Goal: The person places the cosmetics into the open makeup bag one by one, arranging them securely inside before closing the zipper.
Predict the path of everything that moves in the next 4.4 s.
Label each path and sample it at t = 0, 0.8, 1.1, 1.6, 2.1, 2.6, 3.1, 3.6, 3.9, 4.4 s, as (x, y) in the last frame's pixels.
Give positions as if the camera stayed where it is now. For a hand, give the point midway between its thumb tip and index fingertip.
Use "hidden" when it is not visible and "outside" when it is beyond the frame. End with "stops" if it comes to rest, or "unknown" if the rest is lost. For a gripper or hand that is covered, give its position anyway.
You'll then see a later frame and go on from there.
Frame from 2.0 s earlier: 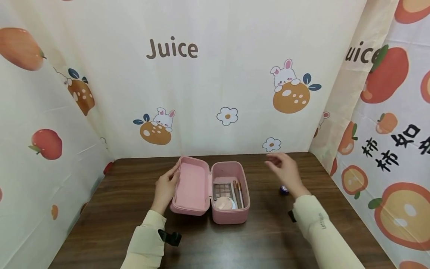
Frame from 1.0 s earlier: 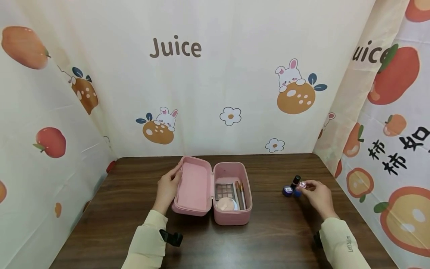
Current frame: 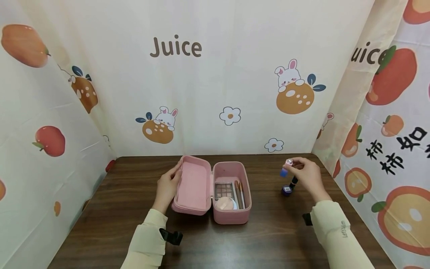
small pink and blue bottle: (286, 168) (245, 164) (231, 167) (222, 173) (219, 173) stops
right hand: (289, 164) (244, 162) (229, 166) (221, 170) (220, 171) (219, 173) (218, 174) (244, 160) (280, 157) (297, 172)

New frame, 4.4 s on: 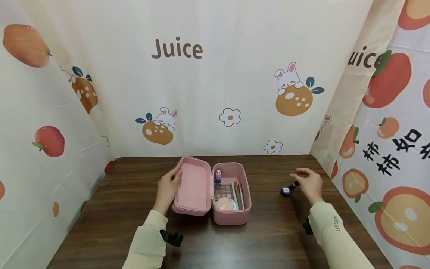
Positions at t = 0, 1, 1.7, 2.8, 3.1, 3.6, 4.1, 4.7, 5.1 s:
black cosmetic tube: (294, 185) (292, 181) (280, 172) (247, 159) (240, 159) (228, 168) (223, 173) stops
right hand: (295, 173) (294, 176) (284, 166) (248, 153) (240, 153) (228, 163) (224, 169) (224, 171) (223, 173)

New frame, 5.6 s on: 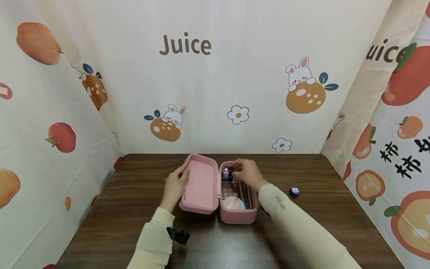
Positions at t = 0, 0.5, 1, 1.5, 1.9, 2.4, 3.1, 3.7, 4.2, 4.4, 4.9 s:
small round dark blue jar: (294, 192) (294, 192) (294, 192) (294, 191) (294, 191) (281, 181) (259, 164) (241, 166) (238, 173) (236, 174) hidden
right hand: (232, 170) (269, 169) (295, 186) (294, 191) (294, 191) (282, 179) (258, 163) (239, 167) (234, 173) stops

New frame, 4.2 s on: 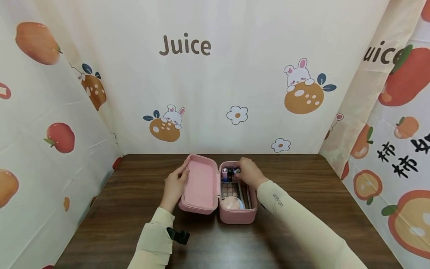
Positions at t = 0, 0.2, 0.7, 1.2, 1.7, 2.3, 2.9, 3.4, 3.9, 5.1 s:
pink makeup case with silver handle: (220, 191) (220, 191) (220, 191) (220, 191) (220, 191) (220, 190) (220, 191) (221, 190) (223, 188) (234, 188)
right hand: (234, 173) (233, 175) (233, 176) (232, 177) (233, 177) (233, 178) (244, 162) (250, 164) stops

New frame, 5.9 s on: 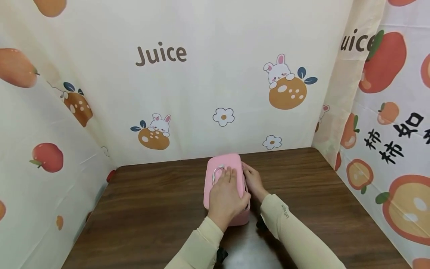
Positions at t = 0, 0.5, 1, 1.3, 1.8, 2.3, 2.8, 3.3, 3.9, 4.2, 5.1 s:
left hand: (240, 180) (243, 183) (245, 185) (245, 184) (202, 195) (207, 203) (207, 205) (206, 212) (211, 211) (212, 211) (215, 219)

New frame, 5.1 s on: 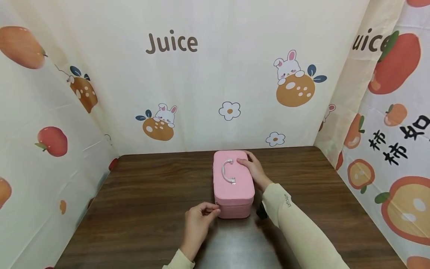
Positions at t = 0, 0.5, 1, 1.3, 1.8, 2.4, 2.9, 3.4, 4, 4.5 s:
pink makeup case with silver handle: (234, 185) (233, 185) (233, 185) (232, 185) (230, 185) (229, 184) (228, 183) (228, 183) (226, 180) (225, 179)
left hand: (220, 211) (227, 212) (238, 214) (234, 213) (231, 213) (232, 214) (232, 214) (231, 215) (214, 205) (217, 205)
right hand: (240, 155) (239, 156) (239, 155) (242, 156) (243, 191) (241, 192) (238, 190) (246, 176) (241, 178) (240, 178)

